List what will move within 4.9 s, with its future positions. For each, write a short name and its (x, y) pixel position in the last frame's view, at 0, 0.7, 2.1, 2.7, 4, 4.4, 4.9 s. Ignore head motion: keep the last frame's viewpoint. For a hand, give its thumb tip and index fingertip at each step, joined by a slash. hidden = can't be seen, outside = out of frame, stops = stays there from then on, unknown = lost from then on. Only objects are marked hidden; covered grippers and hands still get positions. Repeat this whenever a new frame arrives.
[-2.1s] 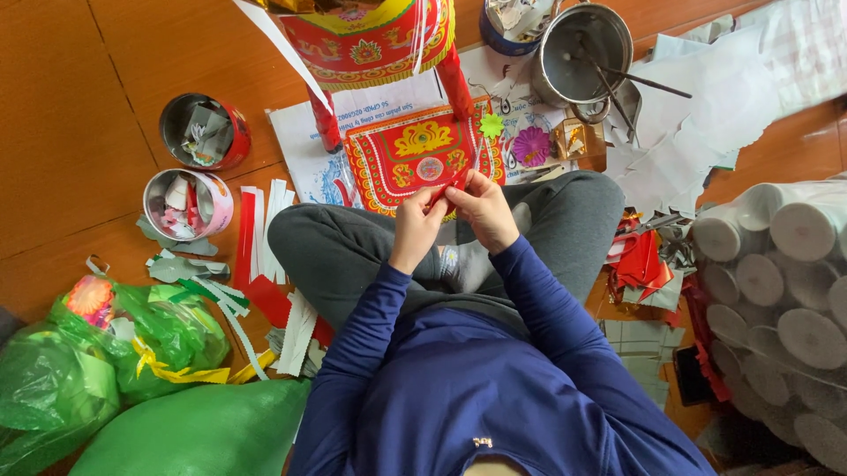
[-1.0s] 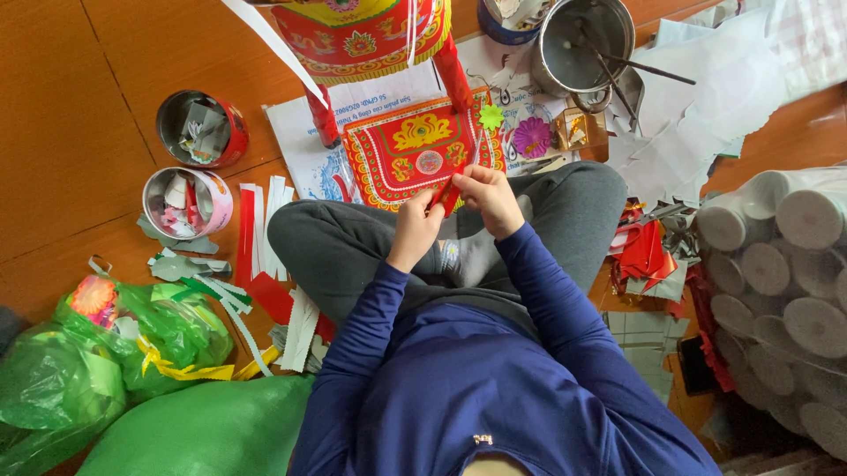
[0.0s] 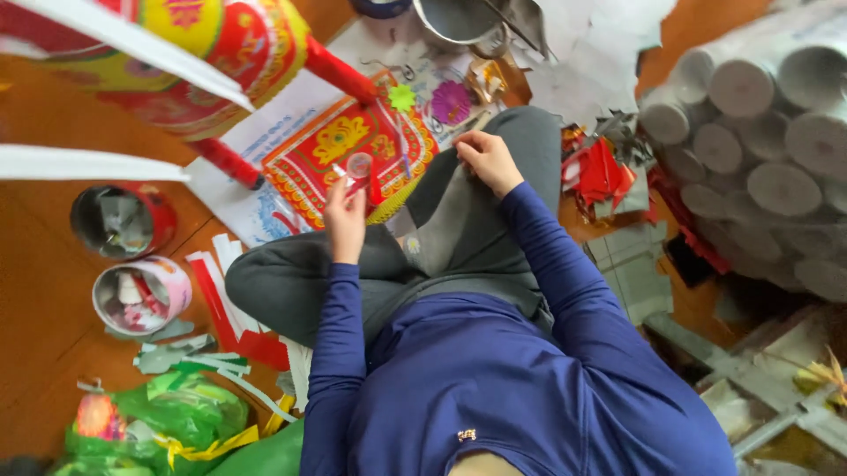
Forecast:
red folded paper ear: hidden hidden hidden (466, 186) (398, 257) (388, 234) (379, 208)
left hand: (362, 190)/(345, 174) (250, 249)/(242, 245) (272, 225)/(271, 220) (396, 217)/(392, 200) (381, 268)/(387, 264) (384, 238)/(389, 229) (363, 219)/(366, 211)
right hand: (459, 146)/(454, 142) (445, 156)/(440, 142) (619, 201)/(617, 202) (495, 199)/(491, 196) (415, 243)/(414, 240) (396, 229)/(397, 224) (393, 192)/(404, 190)

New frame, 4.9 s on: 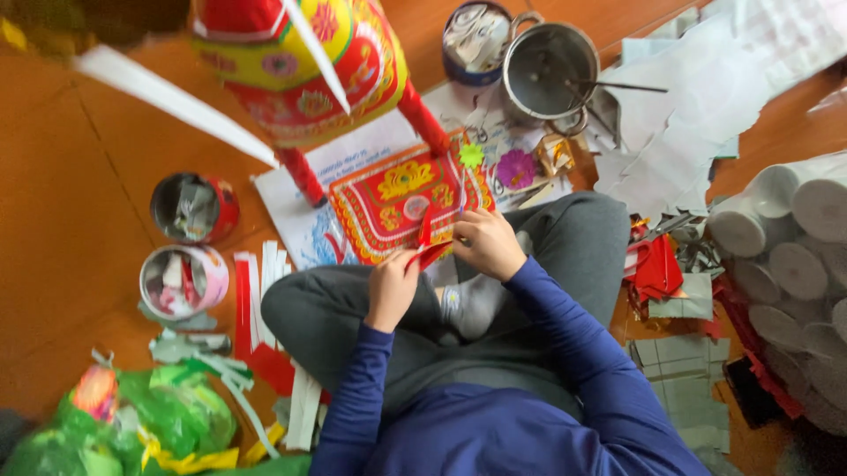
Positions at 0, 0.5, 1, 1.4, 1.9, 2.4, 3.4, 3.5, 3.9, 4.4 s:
red folded paper ear: (431, 253) (403, 234) (392, 234) (382, 253) (387, 257) (385, 258) (406, 261) stops
thin dark glue stick: (597, 116) (573, 76) (490, 125) (436, 260) (460, 257) (548, 133) stops
left hand: (415, 259)/(419, 252) (396, 238)/(409, 241) (396, 252)/(395, 245) (399, 254)/(380, 246) (399, 262)/(384, 253) (388, 273)/(398, 260) (422, 285)/(408, 260) (425, 284)/(406, 259) (422, 275)/(414, 261) (418, 272)/(416, 264)
right hand: (449, 241)/(460, 241) (583, 115)/(580, 90) (535, 164)/(518, 152) (509, 266)/(491, 259) (509, 258)/(493, 255) (490, 191)/(483, 178) (429, 271)/(433, 265) (425, 266)/(429, 261) (416, 263)/(420, 260) (417, 264)/(419, 260)

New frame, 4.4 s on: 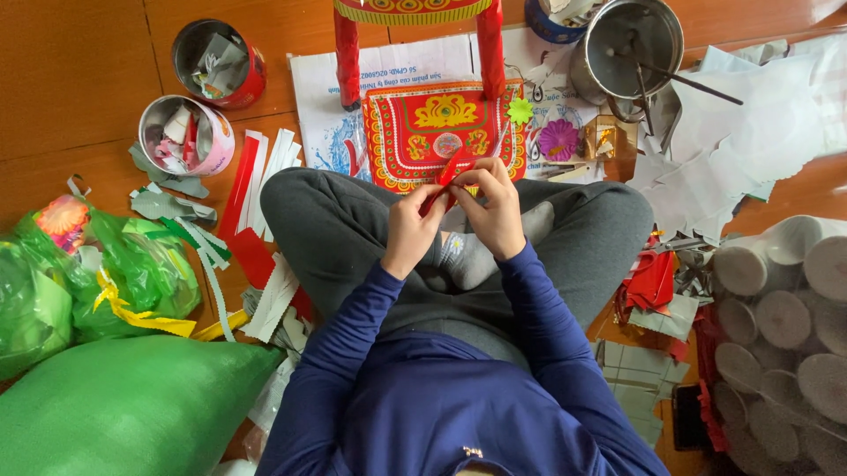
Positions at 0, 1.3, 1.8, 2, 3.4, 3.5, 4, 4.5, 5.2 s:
red folded paper ear: (443, 181) (453, 195) (454, 198) (454, 199) (451, 195) (451, 195) (452, 199) (456, 203) (448, 179)
left hand: (452, 196)/(452, 188) (454, 203)/(456, 197) (460, 206)/(461, 205) (455, 203)/(459, 200) (451, 206)/(451, 199) (453, 208)/(452, 201) (455, 208)/(453, 202) (442, 197)/(438, 187) (446, 212)/(454, 204)
right hand: (453, 187)/(457, 183) (458, 190)/(487, 135) (463, 190)/(487, 132) (462, 191)/(481, 135) (456, 201)/(460, 153) (456, 202)/(459, 155) (465, 194)/(465, 154) (466, 177)/(465, 169) (484, 150)/(482, 149)

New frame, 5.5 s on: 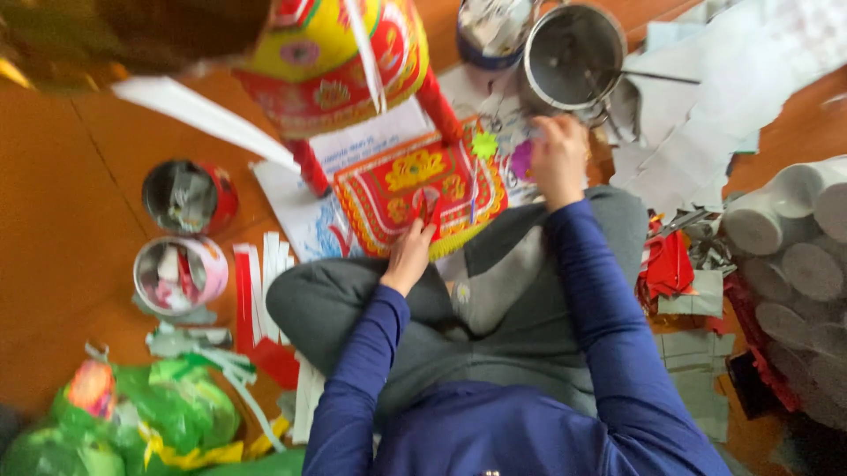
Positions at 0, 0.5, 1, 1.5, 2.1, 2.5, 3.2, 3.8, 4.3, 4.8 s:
red folded paper ear: (434, 212) (431, 216) (430, 215) (387, 218) (385, 222) (383, 236) (389, 241) (401, 208) (398, 194) (389, 200)
red folded paper ear: (425, 214) (420, 216) (415, 215) (383, 219) (377, 224) (382, 237) (386, 239) (397, 207) (394, 192) (385, 199)
thin dark glue stick: (605, 111) (575, 88) (546, 112) (519, 212) (463, 263) (458, 262) (457, 260) (559, 88) hidden hidden
left hand: (426, 241)/(434, 228) (432, 251)/(431, 236) (435, 245)/(430, 242) (406, 227)/(406, 230) (391, 246)/(407, 243) (388, 259)/(399, 254) (397, 265)/(404, 254) (400, 234)/(414, 237) (401, 218)/(416, 218) (390, 227)/(407, 230)
right hand: (540, 140)/(536, 120) (590, 121)/(583, 115) (550, 160)/(545, 143) (534, 231)/(523, 216) (506, 284)/(493, 270) (513, 275)/(500, 266) (503, 271)/(492, 264) (570, 103)/(565, 98) (545, 220)/(522, 205) (543, 214)/(528, 201)

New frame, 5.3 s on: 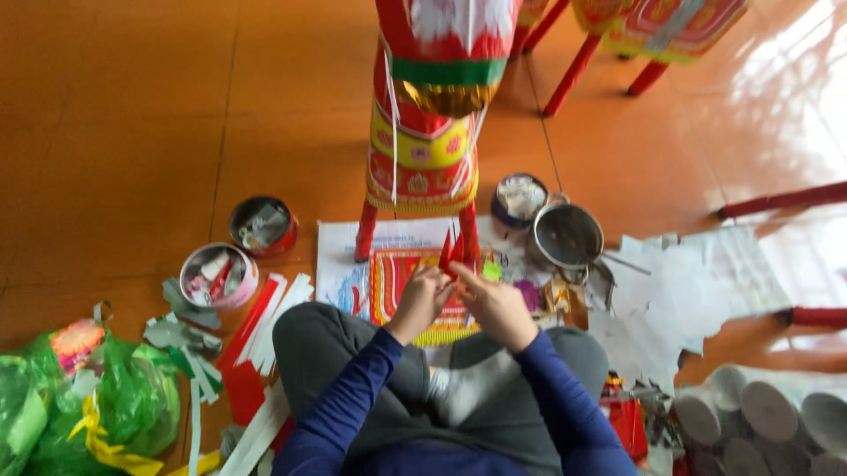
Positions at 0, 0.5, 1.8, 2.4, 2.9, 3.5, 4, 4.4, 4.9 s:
red folded paper ear: (446, 254) (361, 216) outside outside outside outside outside outside outside
red folded paper ear: (458, 251) (548, 162) outside outside outside outside outside outside outside
left hand: (461, 288)/(449, 293) (380, 251)/(387, 233) outside outside outside outside outside outside outside
right hand: (461, 295)/(449, 265) (516, 200)/(532, 191) outside outside outside outside outside outside outside

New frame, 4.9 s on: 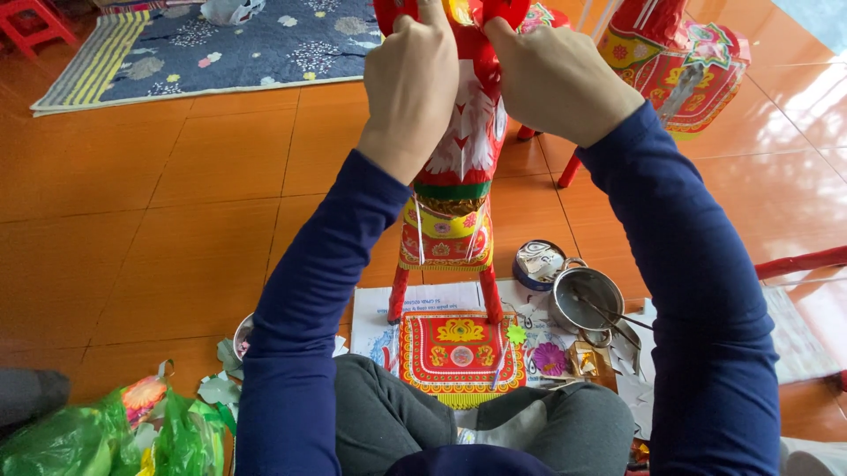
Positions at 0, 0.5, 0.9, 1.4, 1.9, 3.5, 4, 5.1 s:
purple paper flower: (549, 360) (549, 360) (549, 360) (549, 360) (549, 360) (549, 360) (549, 360) (504, 342)
left hand: (423, 38)/outside (414, 48)/(429, 6) (421, 43)/(433, 12) (427, 40)/(434, 37) (402, 16)/(398, 44) unknown
right hand: (529, 66)/(515, 55) (520, 69)/(493, 39) (517, 69)/(517, 55) (522, 72)/(518, 58) (538, 69)/(517, 53) (584, 175)/(586, 140) (502, 368)/(507, 376) (509, 354)/(507, 349)

